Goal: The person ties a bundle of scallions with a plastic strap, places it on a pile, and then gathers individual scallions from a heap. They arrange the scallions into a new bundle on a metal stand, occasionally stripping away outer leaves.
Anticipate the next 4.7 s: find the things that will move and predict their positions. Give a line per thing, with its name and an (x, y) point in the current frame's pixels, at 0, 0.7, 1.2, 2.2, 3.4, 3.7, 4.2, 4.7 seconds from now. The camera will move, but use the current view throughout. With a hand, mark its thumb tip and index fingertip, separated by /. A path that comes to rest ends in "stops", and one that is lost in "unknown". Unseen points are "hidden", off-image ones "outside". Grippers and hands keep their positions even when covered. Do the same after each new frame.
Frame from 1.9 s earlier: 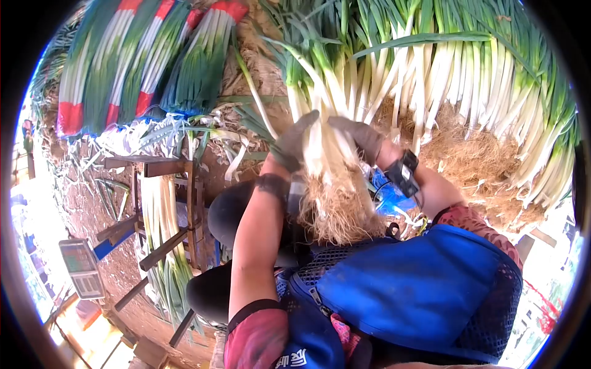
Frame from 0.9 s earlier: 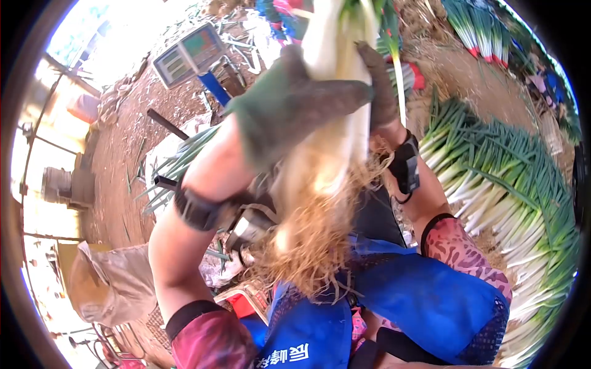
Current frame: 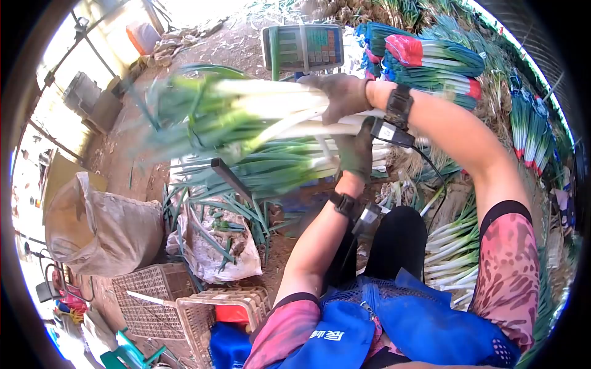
large bunch of scallions: (272, 111) (303, 144) (296, 151) stops
single scallion: hidden hidden hidden (308, 59) (198, 135) (244, 157) (170, 96) (322, 131)
torn scallion leaves: hidden hidden hidden hidden hidden (305, 248) (419, 187) hidden
left hand: (370, 120)/(356, 109) (307, 128)/(307, 128) (289, 119)/(283, 117) (274, 74)/(270, 66) (200, 103)/(215, 115) (252, 115)/(254, 127) (177, 114)/(166, 104) (308, 133)/(303, 126)
right hand: (326, 120)/(299, 85) (338, 126)/(343, 113) (299, 99)/(298, 97) (319, 58)/(314, 54) (375, 235)/(376, 193) (293, 248)/(278, 219) (436, 186)/(442, 188) (383, 137)/(384, 134)

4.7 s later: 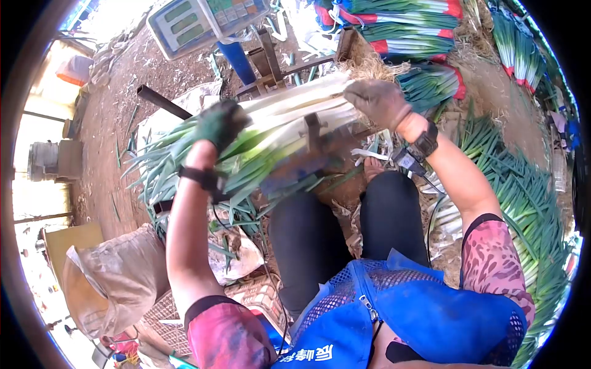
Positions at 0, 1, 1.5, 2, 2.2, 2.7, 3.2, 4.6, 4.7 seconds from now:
left hand: (248, 119)/(240, 112) (237, 109)/(231, 75) (252, 111)/(243, 93) (244, 100)/(238, 99) (247, 107)/(242, 95) (244, 101)/(238, 99) (246, 101)/(238, 106) (250, 104)/(244, 95) (251, 104)/(245, 96)
right hand: (349, 98)/(349, 91) (287, 86)/(276, 71) (347, 63)/(338, 50) (308, 76)/(296, 66) (323, 82)/(316, 70) (298, 92)/(296, 88) (284, 95)/(282, 93) (295, 102)/(293, 101) (292, 102)/(289, 101)

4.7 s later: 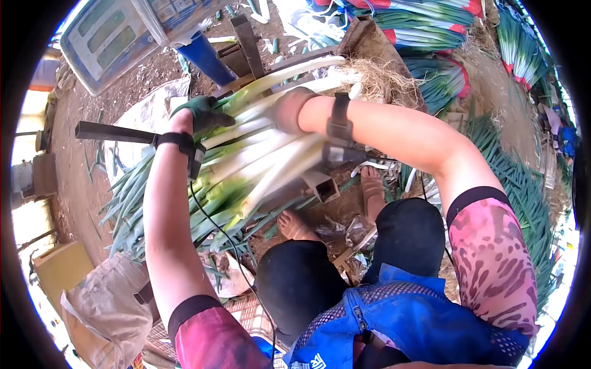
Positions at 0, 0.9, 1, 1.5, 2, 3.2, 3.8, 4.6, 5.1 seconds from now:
large bunch of scallions: (251, 152) (264, 139) (264, 141) (261, 144) (264, 143) (274, 152) (258, 154) (242, 160) (250, 148)
long curved scallion: hidden hidden hidden hidden hidden hidden hidden (237, 134) (211, 107)
left hand: (227, 123)/(217, 107) (235, 127)/(236, 106) (233, 128)/(235, 108) (216, 116)/(213, 108) (226, 119)/(214, 88) (236, 170)/(240, 147) (240, 195)/(230, 165) (265, 210)/(261, 183) (253, 178)/(255, 159)
right hand: (284, 121)/(279, 117) (304, 87)/(296, 63) (303, 92)/(301, 73) (309, 82)/(312, 77) (324, 54)/(317, 46) (481, 150)/(486, 133) (351, 124)/(336, 108) (300, 139)/(292, 115) (292, 64)/(276, 52)

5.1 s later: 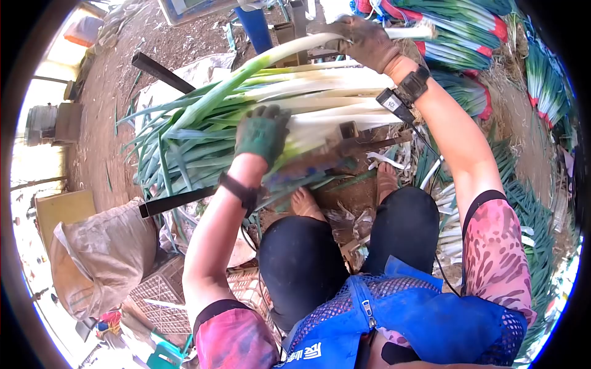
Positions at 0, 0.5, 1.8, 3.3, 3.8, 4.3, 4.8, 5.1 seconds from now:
large bunch of scallions: (282, 106) (282, 106) (290, 105) (279, 111) (289, 106) (293, 105) (291, 105) (298, 104)
long curved scallion: (263, 60) (254, 35) (272, 71) hidden hidden hidden hidden hidden
left hand: (284, 129)/(288, 113) (281, 70)/(273, 59) (263, 90)/(261, 86) (221, 83)/(200, 66) (273, 148)/(277, 129) (260, 132)/(264, 107) (260, 121)/(257, 97) (261, 129)/(258, 112)
right hand: (332, 40)/(322, 29) (320, 11)/outside (318, 78)/(314, 73) (305, 66)/(302, 52) (346, 100)/(336, 73) (368, 87)/(360, 54) (371, 104)/(365, 92) (373, 99)/(369, 90)

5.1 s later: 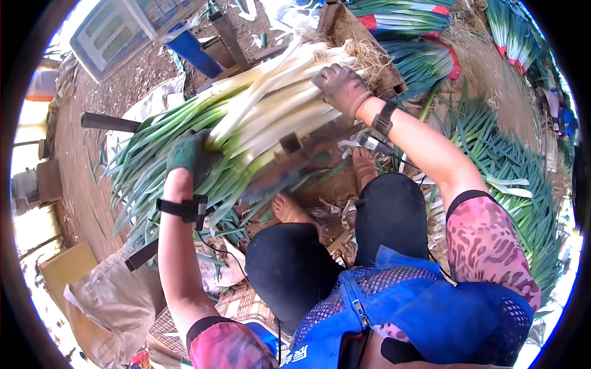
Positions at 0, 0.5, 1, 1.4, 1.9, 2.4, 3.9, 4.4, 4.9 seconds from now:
large bunch of scallions: (245, 120) (248, 115) (244, 117) (245, 119) (237, 123) (246, 120) (289, 127) stops
left hand: (215, 155)/(209, 137) (230, 143)/(228, 115) (208, 101)/(198, 81) (219, 118)/(213, 103) (218, 120)/(215, 106) (211, 101)/(210, 107) (412, 295)/(426, 287) (454, 263)/(460, 257) (457, 261)/(462, 255)
right hand: (325, 90)/(319, 82) (322, 107)/(316, 80) (318, 86)/(310, 69) (329, 85)/(322, 70) (253, 79)/(259, 72) (261, 81)/(281, 76) (436, 255)/(435, 253) (493, 249)/(492, 249) (504, 263)/(507, 265)

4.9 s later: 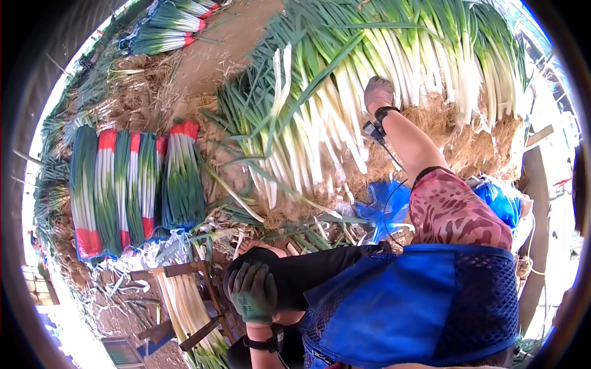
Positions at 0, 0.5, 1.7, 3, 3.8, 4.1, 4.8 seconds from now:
small bunch of scallions: hidden hidden (347, 129) (333, 155) (247, 226) (293, 216) (282, 239)
left hand: (268, 275)/(265, 267) (270, 276)/(268, 269) (293, 251)/(287, 237) (313, 211)/(310, 194) (269, 267)/(276, 254) (311, 251)/(314, 244) (280, 252)/(293, 251)
right hand: (373, 89)/(378, 80) (353, 102)/(364, 98) (348, 139)/(350, 133) (332, 167)/(326, 165) (236, 230)/(241, 231) (286, 224)/(299, 228) (356, 147)/(367, 136)

